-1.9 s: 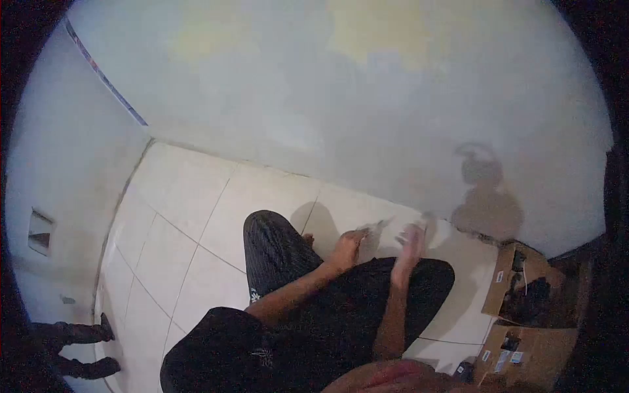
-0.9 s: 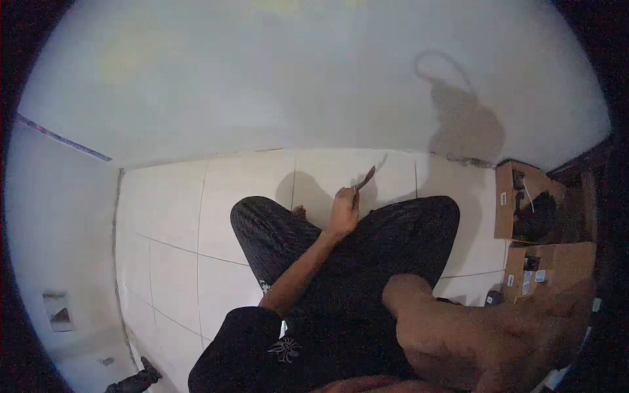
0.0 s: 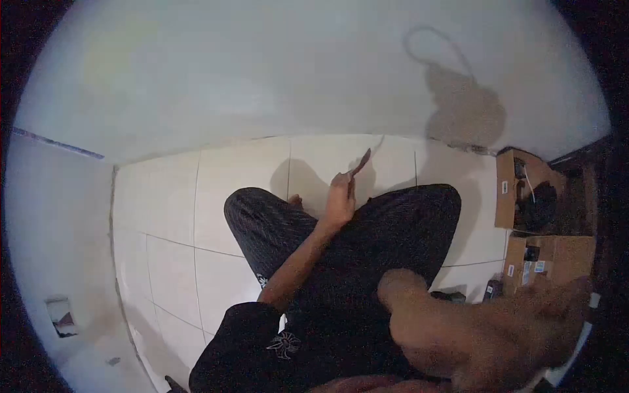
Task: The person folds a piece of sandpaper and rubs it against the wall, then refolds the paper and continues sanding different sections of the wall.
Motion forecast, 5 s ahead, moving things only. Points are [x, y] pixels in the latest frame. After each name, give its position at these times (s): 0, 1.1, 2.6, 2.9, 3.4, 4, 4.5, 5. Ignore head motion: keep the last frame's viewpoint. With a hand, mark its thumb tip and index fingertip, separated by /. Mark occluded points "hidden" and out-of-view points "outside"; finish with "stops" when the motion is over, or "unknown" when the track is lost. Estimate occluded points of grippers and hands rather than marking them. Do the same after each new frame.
sandpaper sheet, maroon with white printed back: [361, 164] outside outside [370, 151] [366, 171] [366, 170] [359, 166] [355, 166]
white cigarette: hidden [409, 174] [405, 167] [401, 165] [388, 179] [382, 178] hidden hidden
left hand: [350, 181]/[350, 175] [298, 12]/outside outside [361, 154]/[361, 142] [352, 164]/[350, 150] [352, 166]/[349, 151] [345, 164]/[341, 155] [344, 162]/[338, 152]

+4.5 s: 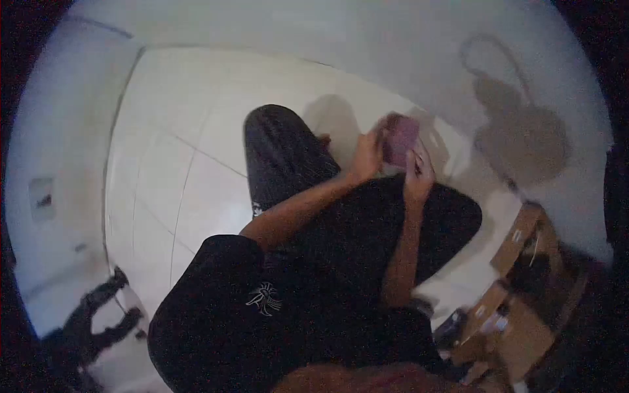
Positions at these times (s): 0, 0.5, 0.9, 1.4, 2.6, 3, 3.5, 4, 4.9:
sandpaper sheet, maroon with white printed back: [399, 140] [394, 139] [409, 158] [476, 154] outside outside outside outside outside
white cigarette: hidden hidden hidden hidden [400, 141] [402, 145] [403, 149] [405, 152] [408, 151]
left hand: [387, 132]/[386, 121] [385, 129]/[383, 116] [394, 140]/[398, 124] [395, 138]/[393, 122] [404, 145]/[405, 132] [406, 147]/[408, 134] [409, 149]/[413, 142] [410, 153]/[415, 146] [408, 155]/[413, 146]
right hand: [409, 152]/[414, 142] [397, 154]/[404, 139] [414, 154]/[416, 148] [475, 146]/[489, 140] [465, 9]/outside outside unknown

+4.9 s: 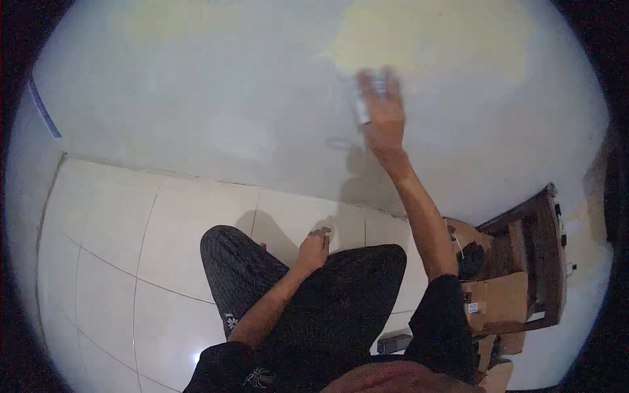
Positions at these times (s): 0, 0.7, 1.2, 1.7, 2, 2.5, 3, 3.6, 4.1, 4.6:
sandpaper sheet, maroon with white printed back: [371, 95] [374, 94] [366, 92] [359, 96] [350, 100] [358, 99] [344, 108] [335, 235] [338, 234] [340, 237]
left hand: [327, 236]/[328, 229] [326, 236]/[326, 229] [326, 236]/[326, 227] [325, 237]/[327, 228] [327, 236]/[328, 228] [328, 236]/[329, 229] [328, 237]/[327, 227] [334, 253]/[333, 220] [338, 254]/[339, 226] [338, 252]/[338, 236]
right hand: [370, 99]/[364, 72] [368, 97]/[358, 69] [361, 97]/[353, 71] [359, 104]/[352, 72] [357, 107]/[348, 72] [361, 104]/[355, 73] [355, 115]/[345, 88] [336, 222]/[329, 217] [348, 218]/[333, 219] [351, 218]/[336, 214]

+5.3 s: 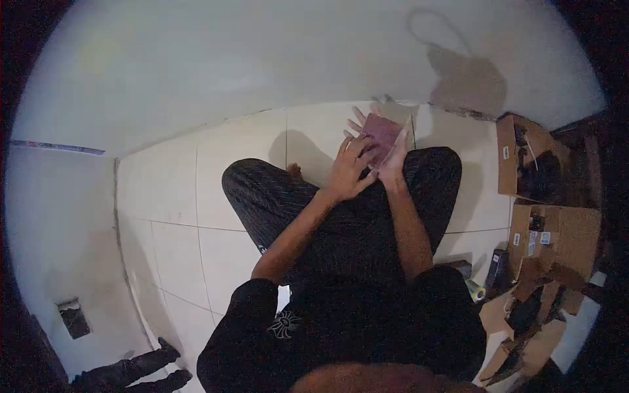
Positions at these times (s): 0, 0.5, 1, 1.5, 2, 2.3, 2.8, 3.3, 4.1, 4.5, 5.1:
sandpaper sheet, maroon with white printed back: [380, 140] [383, 141] [383, 141] [374, 136] [337, 148] [335, 149] [334, 143] [340, 146] [342, 150] [349, 163] [352, 152]
left hand: [375, 172]/[378, 145] [377, 174]/[380, 149] [377, 174]/[380, 151] [373, 171]/[371, 147] [311, 147]/[320, 145] [300, 143]/[316, 143] [296, 129]/[306, 136] [315, 130]/[318, 131] [310, 131]/[316, 144] [323, 132]/[336, 142] [353, 166]/[355, 138]

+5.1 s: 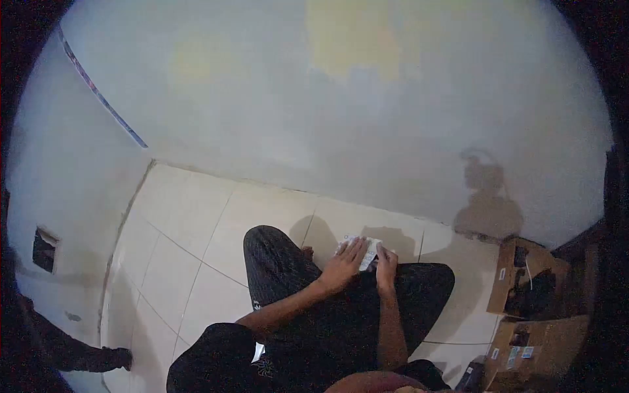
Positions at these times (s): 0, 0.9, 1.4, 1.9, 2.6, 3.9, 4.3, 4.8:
sandpaper sheet, maroon with white printed back: [361, 252] [378, 115] [371, 116] [355, 90] [348, 239] [372, 241] [372, 243] [369, 249]
white cigarette: hidden [376, 245] [370, 249] [371, 249] [371, 258] hidden hidden hidden
left hand: [357, 264]/[367, 240] [373, 125]/[388, 103] [365, 126]/[382, 103] [345, 110]/[361, 78] [340, 233]/[342, 227] [358, 261]/[366, 234] stops
right hand: [379, 242]/[374, 248] [371, 243]/[373, 232] [362, 247]/[370, 234] [361, 246]/[370, 233] [373, 242]/[373, 236] [373, 255]/[374, 254] [371, 254]/[371, 256] [366, 257]/[365, 251]

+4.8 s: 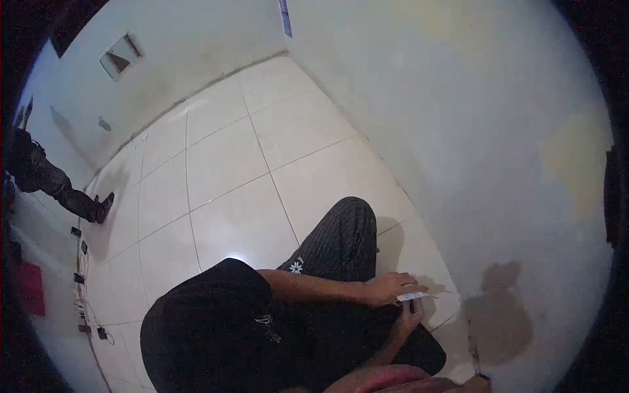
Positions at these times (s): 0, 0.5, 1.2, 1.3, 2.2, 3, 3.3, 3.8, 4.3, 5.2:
sandpaper sheet, maroon with white printed back: [415, 296] [413, 295] [413, 295] [413, 295] [422, 288] [425, 215] [506, 188] [527, 241] [531, 218] [506, 225]
left hand: [400, 296]/[426, 284] [399, 294]/[425, 285] [400, 296]/[424, 285] [400, 295]/[424, 285] [400, 295]/[423, 281] [423, 221]/[436, 211] [499, 187]/[523, 178] [517, 245]/[541, 247] [522, 223]/[543, 224] [497, 228]/[521, 220]

